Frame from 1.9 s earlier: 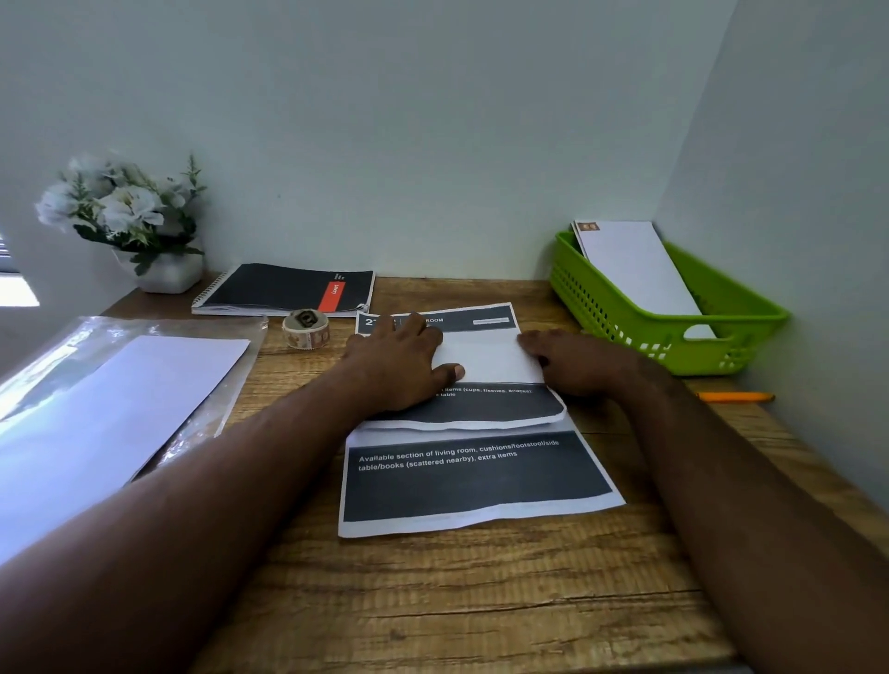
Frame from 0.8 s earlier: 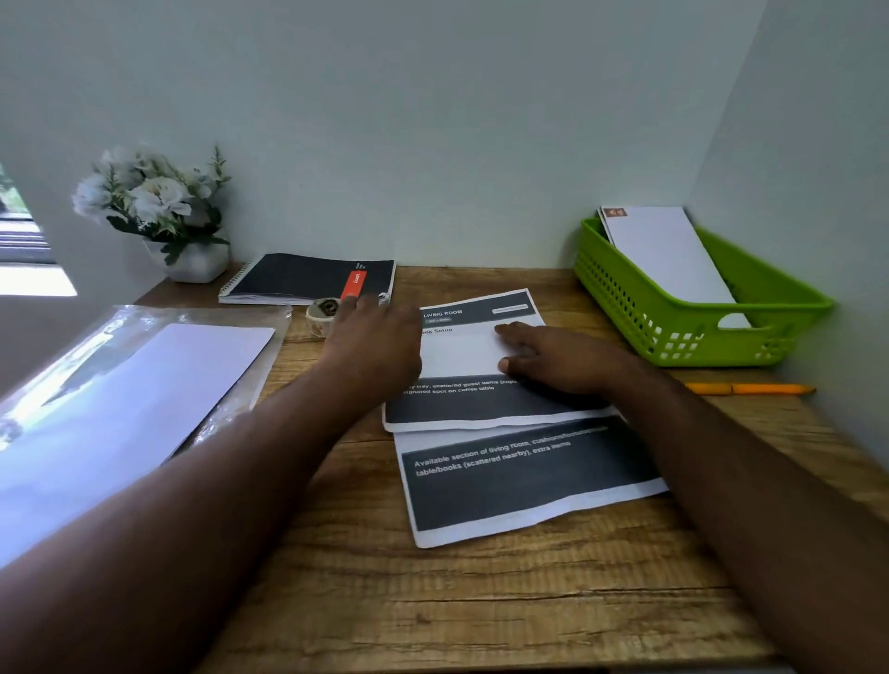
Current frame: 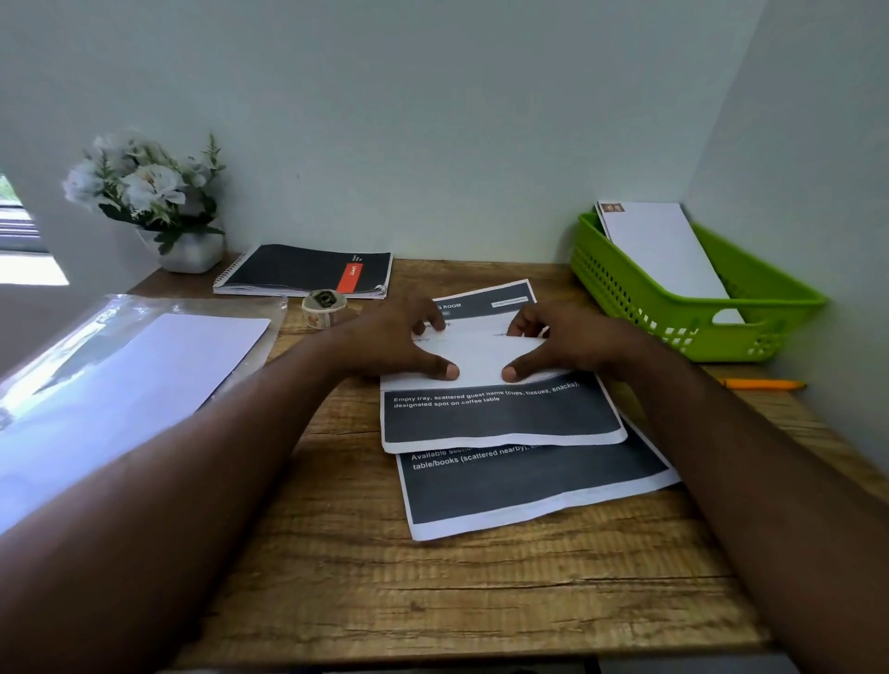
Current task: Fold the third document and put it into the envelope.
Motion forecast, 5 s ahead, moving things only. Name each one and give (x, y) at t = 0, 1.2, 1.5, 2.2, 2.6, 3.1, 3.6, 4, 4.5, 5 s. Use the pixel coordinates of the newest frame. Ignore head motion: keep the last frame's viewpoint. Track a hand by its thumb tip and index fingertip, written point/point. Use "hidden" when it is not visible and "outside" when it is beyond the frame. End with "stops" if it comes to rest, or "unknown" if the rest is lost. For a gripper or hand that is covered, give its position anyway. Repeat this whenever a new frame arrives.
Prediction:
folded printed document: (486, 382) (478, 348) (476, 346) (492, 342) (463, 345) (459, 343) (485, 277) (471, 337) (467, 341) (478, 341)
left hand: (456, 368)/(445, 326) (474, 346)/(471, 325) (473, 346)/(467, 321) (482, 351)/(478, 332) (443, 341)/(441, 327) (437, 333)/(427, 320) (445, 277)/(451, 271) (460, 340)/(455, 324) (464, 347)/(456, 313) (466, 347)/(458, 313)
right hand: (500, 376)/(505, 340) (487, 343)/(475, 336) (482, 340)/(471, 329) (526, 326)/(527, 331) (482, 342)/(486, 317) (479, 350)/(484, 317) (519, 279)/(508, 269) (496, 351)/(497, 355) (479, 339)/(464, 326) (557, 327)/(559, 339)

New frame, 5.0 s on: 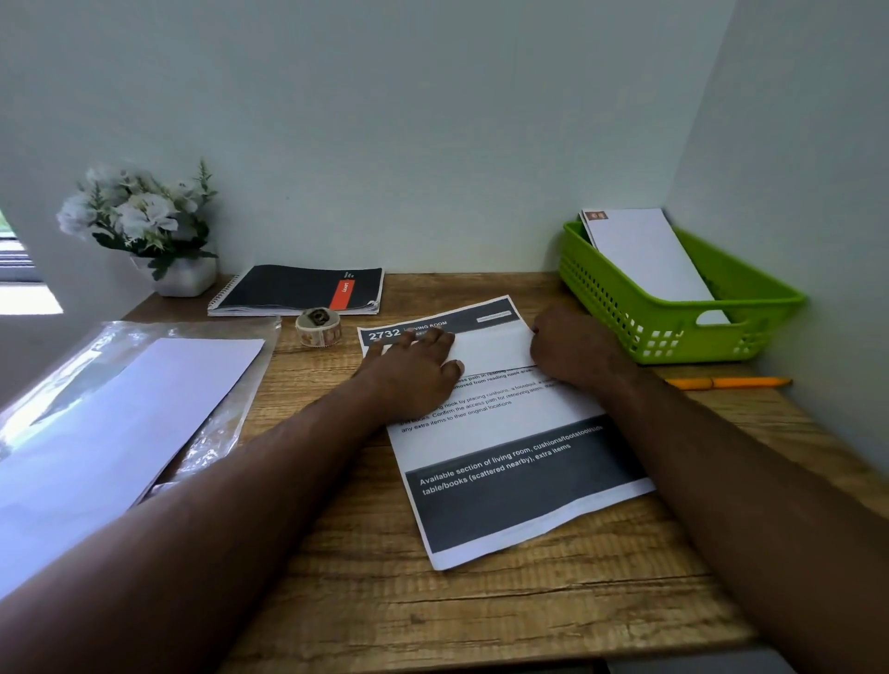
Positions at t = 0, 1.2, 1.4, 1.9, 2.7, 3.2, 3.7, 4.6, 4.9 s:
folded printed document: (469, 353) (437, 359) (406, 365) (443, 353) (417, 362) stops
long white envelope: (104, 434) (104, 434) (27, 485) (40, 480) (419, 270) (382, 276) (334, 281) (335, 284) (328, 273)
left hand: (459, 358)/(450, 326) (289, 346)/(281, 321) (278, 390)/(228, 368) (226, 337)/(224, 334) (386, 265)/(386, 247) (372, 295)/(360, 261) (322, 234)/(387, 267) (329, 242)/(404, 267) (336, 240)/(406, 258)
right hand: (548, 335)/(550, 347) (453, 340)/(448, 312) (421, 362)/(408, 330) (420, 381)/(407, 356) (435, 334)/(473, 254) (454, 315)/(459, 271) (441, 318)/(451, 291) (433, 329)/(425, 314) (432, 323)/(422, 284)

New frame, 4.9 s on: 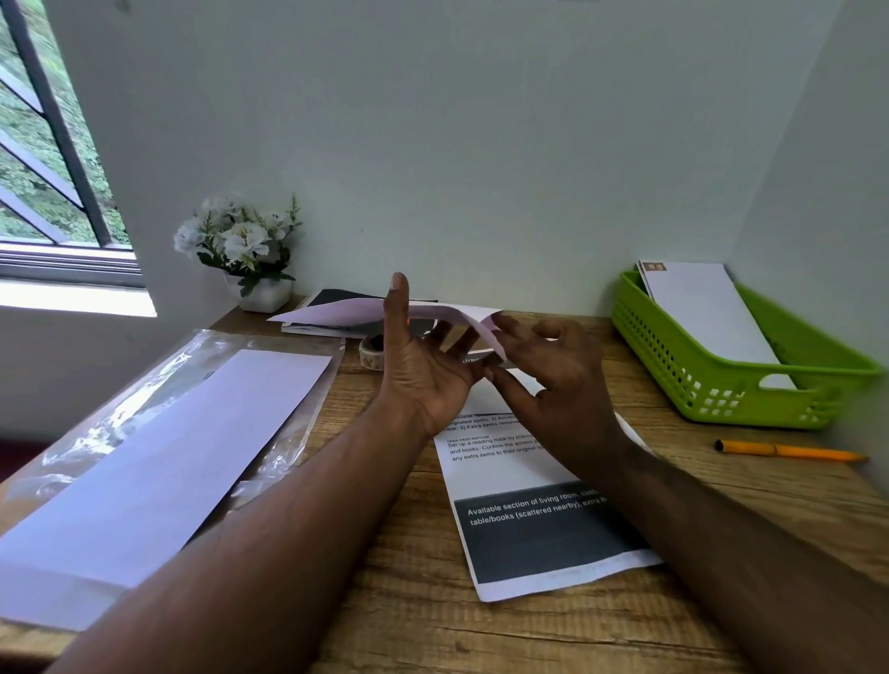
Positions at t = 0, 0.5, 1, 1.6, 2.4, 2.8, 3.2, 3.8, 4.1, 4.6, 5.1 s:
folded printed document: (483, 400) (483, 400) (483, 400) (483, 400) (503, 394) (521, 350) (555, 343) (536, 382) (517, 401) (501, 380) (497, 368)
long white envelope: (414, 311) (396, 312) (415, 303) (419, 317) (391, 303) (375, 292) (360, 295) (389, 300) (389, 300) (400, 307) (413, 320)
left hand: (416, 279)/(470, 297) (348, 255)/(417, 273) (383, 263)/(433, 282) (396, 270)/(438, 287) (375, 265)/(413, 276) (341, 259)/(399, 270) (331, 259)/(387, 265) (391, 267)/(439, 293) (381, 270)/(431, 296) (390, 272)/(442, 297) (395, 277)/(453, 307)
right hand: (491, 361)/(486, 324) (511, 364)/(481, 333) (489, 376)/(495, 315) (460, 438)/(469, 327) (510, 414)/(510, 376) (555, 333)/(552, 339) (563, 333)/(543, 329) (534, 355)/(529, 356) (545, 363)/(535, 349) (533, 356)/(538, 344) (515, 378)/(523, 363)

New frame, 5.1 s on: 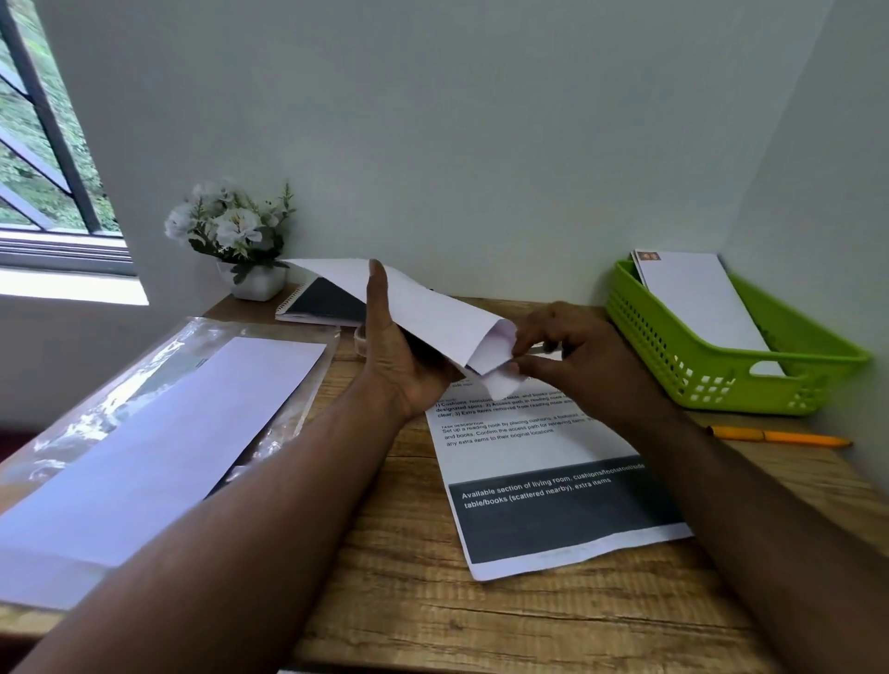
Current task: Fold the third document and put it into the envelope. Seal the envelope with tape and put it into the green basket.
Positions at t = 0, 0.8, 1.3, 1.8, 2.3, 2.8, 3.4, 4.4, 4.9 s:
long white envelope: (408, 306) (474, 324) (476, 343) (481, 339) (492, 358) (489, 358) (487, 340) (496, 322) (489, 424)
patterned tape roll: (361, 341) (361, 341) (361, 341) (361, 341) (361, 341) (361, 341) (361, 341) (361, 341) (385, 334)
left hand: (390, 263)/(448, 294) (455, 290)/(453, 302) (486, 406)/(479, 395) (484, 411)/(485, 396) (481, 417)/(471, 390) (450, 407)/(448, 391) (510, 396)/(518, 390) (492, 348)/(511, 348) (395, 354)/(386, 312)
right hand: (510, 365)/(517, 350) (486, 437)/(470, 366) (491, 407)/(499, 391) (505, 414)/(492, 412) (535, 416)/(526, 409) (555, 415)/(551, 412) (536, 394)/(522, 398) (527, 353)/(522, 346) (515, 390)/(516, 349)

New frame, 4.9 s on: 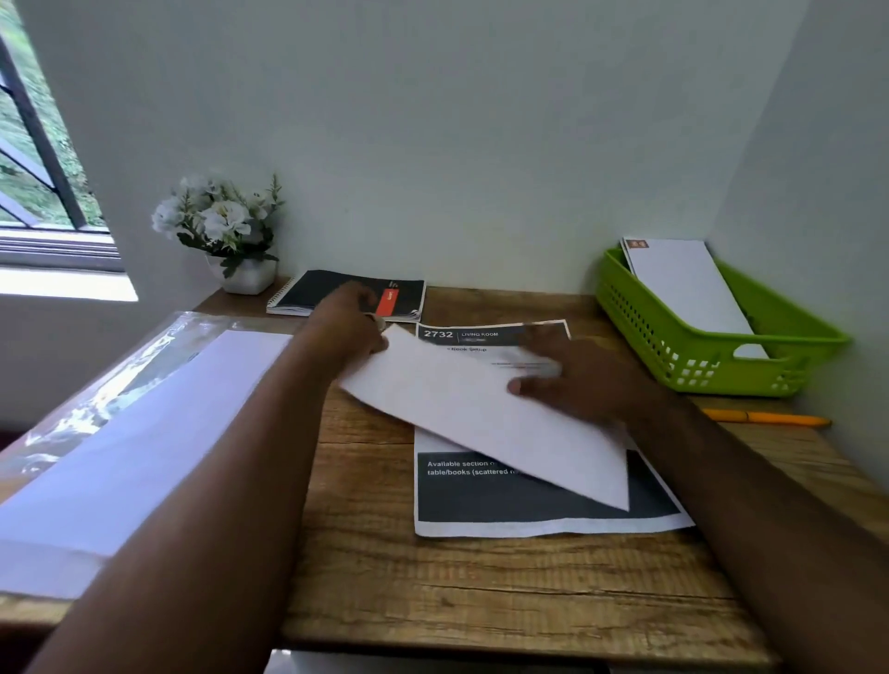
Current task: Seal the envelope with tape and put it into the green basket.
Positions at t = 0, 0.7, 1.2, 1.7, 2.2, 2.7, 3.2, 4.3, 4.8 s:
long white envelope: (479, 410) (461, 393) stops
patterned tape roll: (375, 324) (378, 326) (495, 300) (510, 323) (509, 323) (512, 310) (501, 319) (401, 300) (384, 315)
small piece of patterned tape: hidden hidden hidden hidden hidden hidden hidden (512, 330) (530, 336)
left hand: (386, 344)/(376, 302) (376, 328)/(368, 310) (506, 318)/(503, 307) (512, 356)/(520, 342) (511, 343)/(521, 332) (504, 334)/(521, 321) (496, 338)/(511, 334) (409, 308)/(400, 321) (414, 329)/(418, 311)
right hand: (505, 377)/(506, 337) (483, 402)/(476, 361) (520, 313)/(515, 276) (506, 343)/(508, 300) (506, 342)/(510, 297) (520, 320)/(527, 281) (517, 332)/(514, 315) (507, 330)/(516, 316) (526, 330)/(519, 311)

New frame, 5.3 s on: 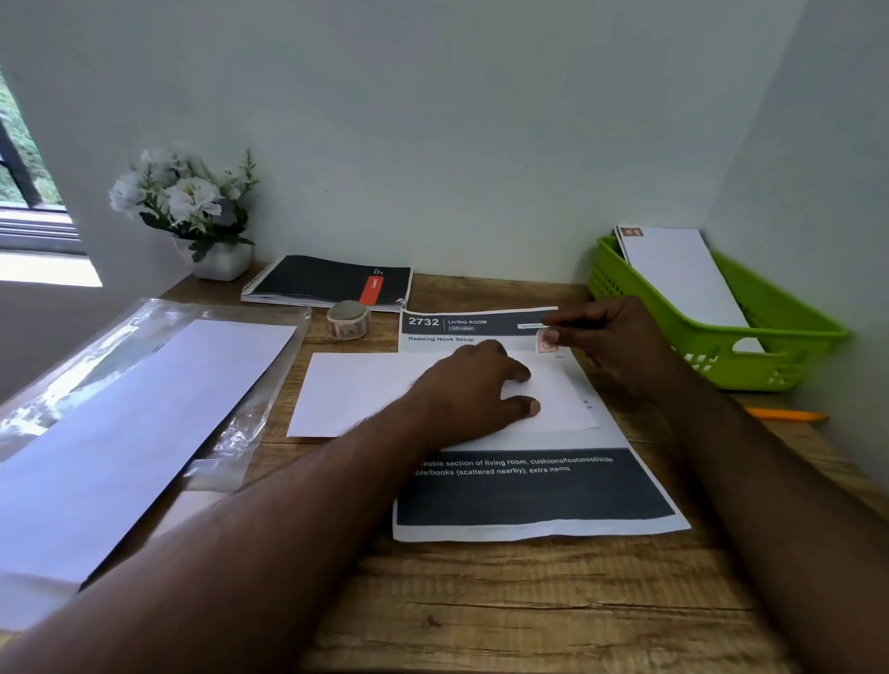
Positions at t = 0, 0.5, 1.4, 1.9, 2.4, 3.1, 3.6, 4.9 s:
small piece of patterned tape: (547, 341) (541, 358) (543, 364) stops
left hand: (537, 400)/(529, 371) (547, 417)/(528, 375) (556, 410)/(540, 354) (556, 405)/(548, 349) (556, 404)/(546, 359) (554, 404)/(546, 359) (555, 406)/(545, 358) (557, 410)/(534, 348)
right hand: (550, 334)/(548, 307) (540, 350)/(539, 341) (545, 361)/(539, 349) (547, 359)/(541, 353) (540, 360)/(538, 355) (534, 355)/(531, 356) (535, 356)/(536, 361) (552, 379)/(557, 371)

